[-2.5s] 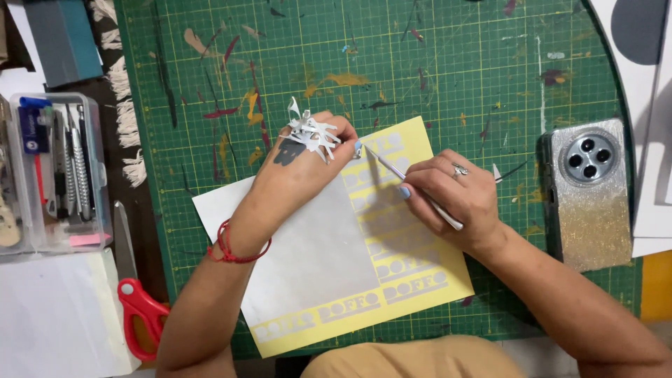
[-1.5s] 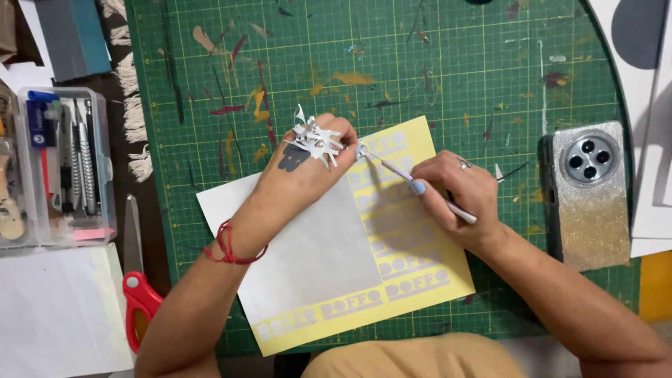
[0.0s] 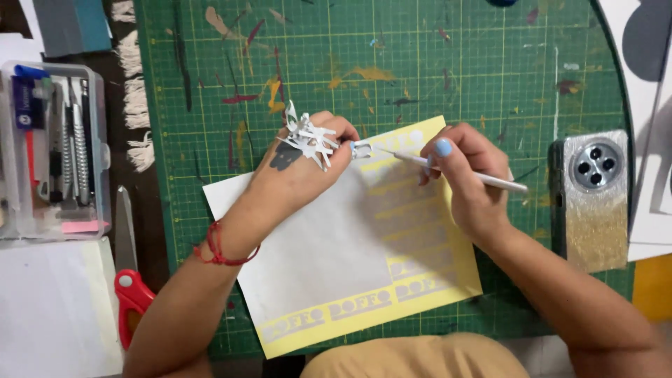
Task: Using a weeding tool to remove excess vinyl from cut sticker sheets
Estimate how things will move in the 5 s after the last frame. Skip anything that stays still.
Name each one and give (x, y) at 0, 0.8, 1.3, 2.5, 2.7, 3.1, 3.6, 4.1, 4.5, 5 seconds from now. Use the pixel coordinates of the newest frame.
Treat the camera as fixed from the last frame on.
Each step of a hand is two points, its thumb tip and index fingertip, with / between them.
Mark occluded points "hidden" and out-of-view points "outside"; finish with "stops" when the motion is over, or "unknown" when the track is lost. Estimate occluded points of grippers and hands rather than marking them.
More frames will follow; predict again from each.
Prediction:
silver craft knife: (452, 169) (441, 170) (435, 171) (424, 181) (421, 180) (422, 176) (439, 173) (431, 176) (438, 166) (436, 166)
spiky clump of white vinyl scraps: (309, 139) (307, 140) (297, 132) (303, 140) (304, 141) (322, 143) (339, 148) (270, 119) (247, 108) (289, 127)
small crumpled strip of white vinyl: (361, 150) (357, 150) (350, 137) hidden hidden hidden hidden (317, 100) (311, 119) (322, 124)
left hand: (348, 143)/(353, 143) (341, 144)/(353, 144) (334, 134)/(351, 132) (347, 128)/(363, 120) (344, 133)/(356, 132) (361, 134)/(362, 127) (369, 129)/(360, 142) (330, 103)/(345, 82) (302, 111)/(315, 124) (338, 119)/(335, 134)
right hand: (443, 143)/(433, 163) (430, 148)/(424, 169) (423, 149)/(418, 170) (409, 168)/(408, 169) (405, 166)/(405, 167) (407, 164)/(409, 165) (431, 156)/(422, 162) (419, 160)/(414, 167) (423, 158)/(419, 159) (423, 148)/(417, 157)

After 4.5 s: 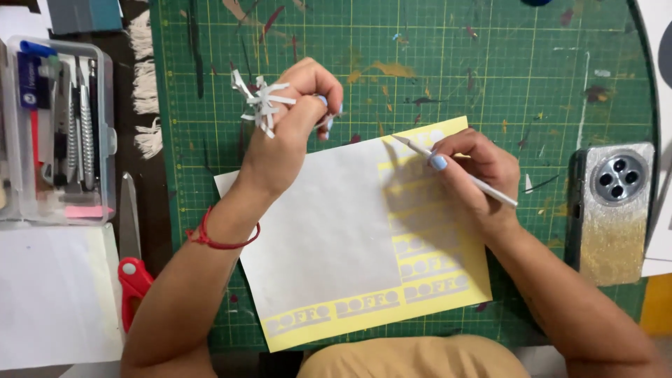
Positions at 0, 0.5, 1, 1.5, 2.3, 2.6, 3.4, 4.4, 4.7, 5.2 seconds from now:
silver craft knife: (455, 170) (452, 170) (448, 166) (443, 166) (446, 168) (444, 170) (443, 170) (462, 174) (480, 166) (472, 173)
spiky clump of white vinyl scraps: (264, 101) (305, 122) (312, 126) (317, 131) (333, 138) (330, 137) (319, 139) (290, 119) (283, 115) (289, 120)
small crumpled strip of white vinyl: (329, 116) (339, 121) (348, 126) (349, 132) hidden hidden hidden (335, 106) (323, 108) (348, 107)
left hand: (320, 107)/(332, 120) (356, 117)/(352, 132) (355, 129)/(361, 126) (368, 139)/(367, 123) (367, 129)/(364, 140) (369, 134)/(367, 138) (367, 142)/(368, 142) (342, 120)/(355, 107) (361, 106)/(335, 117) (351, 110)/(370, 104)
right hand: (440, 162)/(435, 162) (440, 151)/(433, 159) (434, 151)/(427, 156) (428, 155)/(420, 157) (434, 155)/(424, 160) (433, 155)/(423, 161) (430, 157)/(421, 161) (459, 148)/(443, 165) (481, 136)/(463, 160) (469, 143)/(455, 166)

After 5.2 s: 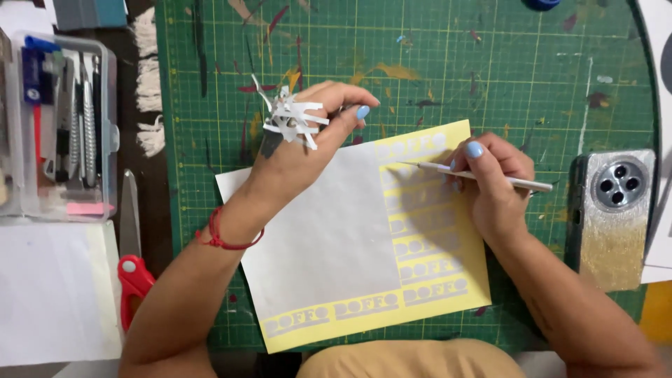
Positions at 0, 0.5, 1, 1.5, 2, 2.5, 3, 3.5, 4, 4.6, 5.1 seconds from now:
silver craft knife: (475, 174) (511, 223) (485, 251) (535, 286) (424, 228) (436, 193) (495, 167) (462, 160) (438, 167) (437, 179) (437, 174)
spiky clump of white vinyl scraps: (292, 118) (296, 108) (346, 179) (344, 159) (356, 185) (353, 180) (318, 138) (344, 235) (344, 224) (348, 182) (366, 210)
small crumpled strip of white vinyl: (352, 106) (378, 105) (429, 198) (458, 238) (354, 165) hidden hidden hidden hidden hidden hidden
left hand: (354, 109)/(374, 103) (382, 121)/(392, 64) (434, 233)/(445, 108) (402, 167)/(419, 103) (389, 169)/(380, 186) (386, 172)/(386, 188) (380, 137)/(358, 137) (413, 198)/(358, 188) (411, 216)/(358, 191) (397, 185)/(355, 174) (388, 183)/(365, 195)
right hand: (472, 144)/(457, 167) (504, 181)/(466, 166) (434, 195)/(438, 192) (464, 244)/(461, 227) (390, 196)/(350, 184) (405, 207)/(388, 134) (562, 153)/(454, 151) (421, 193)/(433, 191) (410, 218)/(414, 198) (402, 204)/(400, 197) (418, 190)/(417, 191)

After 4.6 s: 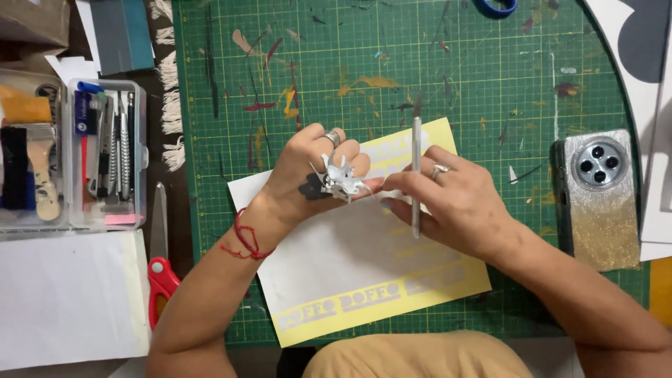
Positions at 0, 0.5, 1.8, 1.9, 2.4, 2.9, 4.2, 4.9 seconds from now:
silver craft knife: (417, 168) (418, 165) (438, 160) (441, 159) (429, 166) (435, 169) (470, 174) (496, 162)
spiky clump of white vinyl scraps: (340, 180) (357, 203) (336, 206) (331, 204) (346, 209) (357, 203) (342, 177) (333, 166)
left hand: (384, 178)/(347, 172) (375, 176)/(356, 190) (403, 180)/(352, 183) (403, 179)/(349, 180) (394, 176)/(361, 179) (401, 192)/(372, 190) (394, 167)/(379, 169) (375, 206)/(376, 116)
right hand: (389, 194)/(385, 186) (404, 182)/(402, 182) (415, 172)/(419, 172) (417, 170)/(422, 169) (403, 184)/(400, 179) (417, 178)/(416, 178) (431, 187)/(437, 175) (498, 138)/(457, 154)

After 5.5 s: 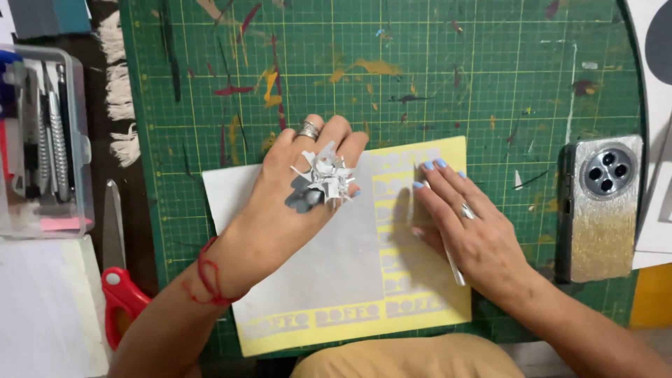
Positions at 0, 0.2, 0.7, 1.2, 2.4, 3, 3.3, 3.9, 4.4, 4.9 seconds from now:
silver craft knife: (441, 236) (470, 232) (463, 195) (459, 192) (456, 190) (459, 189) (456, 192) stops
spiky clump of white vinyl scraps: (328, 177) (329, 179) (324, 159) (329, 161) (333, 179) (317, 158) stops
left hand: (355, 180)/(349, 162) (378, 189)/(353, 173) (363, 155)/(354, 160) (371, 156)/(358, 160) (371, 166)/(361, 177) (373, 166)/(379, 164) (376, 160)/(376, 162) (376, 177)/(391, 163) (369, 161)/(363, 161) (368, 148)/(381, 142)
right hand: (414, 226)/(419, 187) (453, 247)/(440, 202) (447, 178)/(440, 189) (440, 173)/(436, 187) (434, 172)/(429, 184) (439, 172)/(431, 183) (440, 175)/(431, 184) (432, 190)/(428, 191) (435, 178)/(431, 189) (433, 174)/(430, 190)

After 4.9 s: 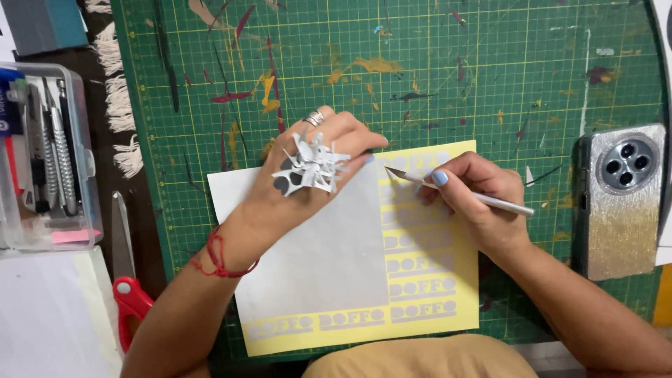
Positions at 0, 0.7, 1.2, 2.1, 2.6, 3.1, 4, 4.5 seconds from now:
silver craft knife: (459, 190) (460, 190) (461, 190) (459, 188) (465, 187) (492, 195) (479, 187) (478, 183)
spiky clump of white vinyl scraps: (313, 164) (329, 161) (320, 159) (325, 181) (315, 171) (328, 187) (343, 201) (334, 182)
left hand: (367, 149)/(381, 142) (382, 156)/(376, 152) (378, 153)/(384, 148) (367, 169)/(365, 177) (371, 170)/(382, 167) (388, 163)/(381, 166) (372, 152)/(378, 172) (391, 169)/(393, 169)
right hand: (437, 173)/(434, 189) (439, 171)/(435, 186) (441, 171)/(436, 186) (437, 171)/(430, 185) (444, 170)/(440, 184) (476, 172)/(466, 188) (460, 165)/(452, 183) (459, 164)/(455, 183)

